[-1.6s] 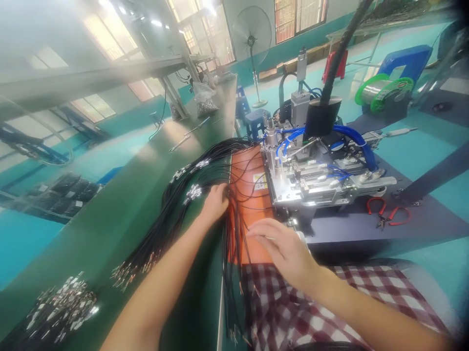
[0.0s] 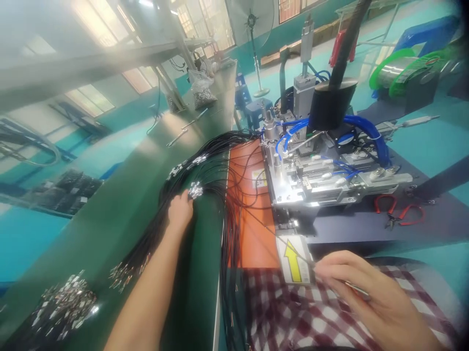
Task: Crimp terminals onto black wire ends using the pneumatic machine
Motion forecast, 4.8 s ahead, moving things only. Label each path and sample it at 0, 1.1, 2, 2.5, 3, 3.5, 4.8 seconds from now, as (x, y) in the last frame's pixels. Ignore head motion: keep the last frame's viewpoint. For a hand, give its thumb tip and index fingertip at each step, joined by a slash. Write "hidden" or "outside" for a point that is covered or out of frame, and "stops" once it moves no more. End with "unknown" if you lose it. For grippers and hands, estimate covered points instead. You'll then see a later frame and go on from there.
black cable with stripped end: (276, 235) (304, 256) (293, 241) (296, 246) (293, 229) stops
left hand: (193, 199)/(185, 191) (305, 267)/(309, 263) (295, 243)/(292, 252) (295, 255)/(298, 265) (294, 235)/(293, 234) (292, 231)/(290, 234) (293, 232)/(290, 239)
right hand: (332, 283)/(321, 281) (314, 254)/(315, 262) (307, 243)/(307, 251) (305, 241)/(308, 251) (306, 222)/(303, 229) (296, 226)/(297, 233) (295, 224)/(296, 230)

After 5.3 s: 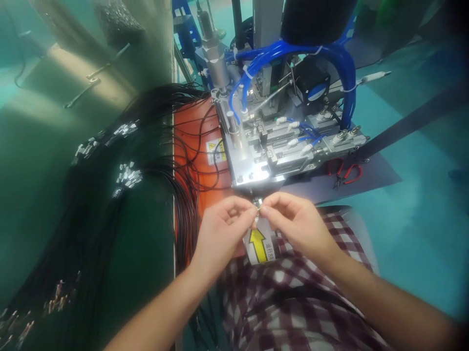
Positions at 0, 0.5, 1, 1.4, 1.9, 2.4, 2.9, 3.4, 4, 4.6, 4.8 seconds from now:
left hand: (259, 209)/(255, 217) (258, 210)/(251, 218) (258, 215)/(252, 220) (258, 212)/(252, 219) (260, 216)/(254, 225) (262, 216)/(255, 227) (262, 215)/(254, 225) (259, 214)/(253, 224) stops
right hand: (258, 210)/(263, 216) (257, 209)/(261, 216) (255, 216)/(261, 220) (257, 217)/(258, 220) (265, 219)/(268, 228) (262, 215)/(263, 222) (258, 212)/(261, 218) (263, 209)/(263, 219) (261, 213)/(264, 223) stops

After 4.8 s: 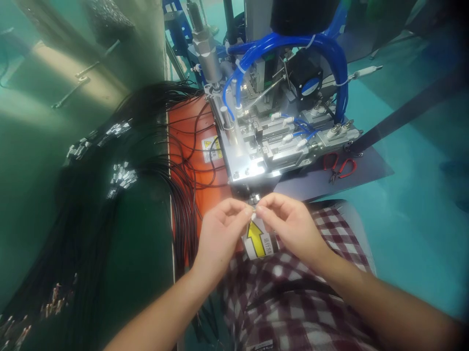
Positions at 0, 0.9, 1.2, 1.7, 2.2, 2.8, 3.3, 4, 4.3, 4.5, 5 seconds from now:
left hand: (254, 209)/(248, 219) (255, 207)/(249, 217) (254, 208)/(249, 218) (250, 208)/(248, 218) (251, 210)/(249, 220) (255, 210)/(250, 219) (257, 211)/(251, 220) (258, 213)/(254, 221) stops

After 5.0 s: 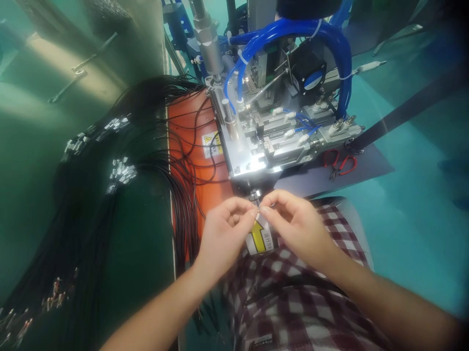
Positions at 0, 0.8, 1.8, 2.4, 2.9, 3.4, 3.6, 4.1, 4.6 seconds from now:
black cable with stripped end: (257, 210) (254, 208) (255, 208) (254, 208) (254, 209) (256, 210) (256, 208) (257, 210) (257, 198)
left hand: (260, 210)/(256, 217) (255, 206)/(252, 216) (256, 206)/(253, 216) (257, 208)/(253, 216) (259, 209)/(253, 216) (261, 210)/(255, 217) (259, 209)/(254, 217) (261, 211)/(257, 217) (251, 201)/(257, 202)
right hand: (263, 208)/(263, 214) (256, 209)/(259, 214) (260, 212)/(262, 217) (257, 208)/(256, 206) (261, 204)/(260, 210) (262, 208)/(264, 216) (263, 203)/(263, 211) (261, 206)/(265, 216) (265, 190)/(270, 201)

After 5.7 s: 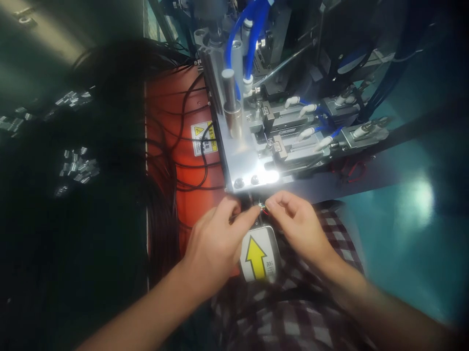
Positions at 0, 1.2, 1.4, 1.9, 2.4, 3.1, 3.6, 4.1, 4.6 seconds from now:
right hand: (265, 201)/(271, 215) (265, 201)/(272, 214) (264, 200)/(271, 214) (264, 201)/(270, 213) (265, 201)/(270, 213) (269, 200)/(269, 215) (272, 210)/(269, 216) (271, 204)/(268, 208) (266, 201)/(266, 207)

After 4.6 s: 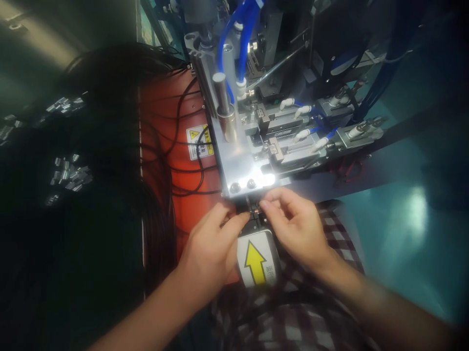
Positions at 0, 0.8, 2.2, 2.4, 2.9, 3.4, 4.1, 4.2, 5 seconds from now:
black cable with stripped end: (250, 214) (250, 214) (243, 215) (243, 216) (241, 216) (228, 221) (225, 223) stops
left hand: (235, 225)/(249, 218) (235, 225)/(249, 218) (230, 222)/(241, 219) (227, 223)/(239, 220) (224, 224)/(233, 221) (197, 232)/(211, 228) (187, 247)/(209, 230) (187, 248)/(209, 230) (189, 245)/(204, 231)
right hand: (264, 204)/(264, 210) (263, 203)/(264, 211) (267, 205)/(268, 215) (267, 204)/(268, 215) (264, 202)/(267, 214) (265, 203)/(267, 216) stops

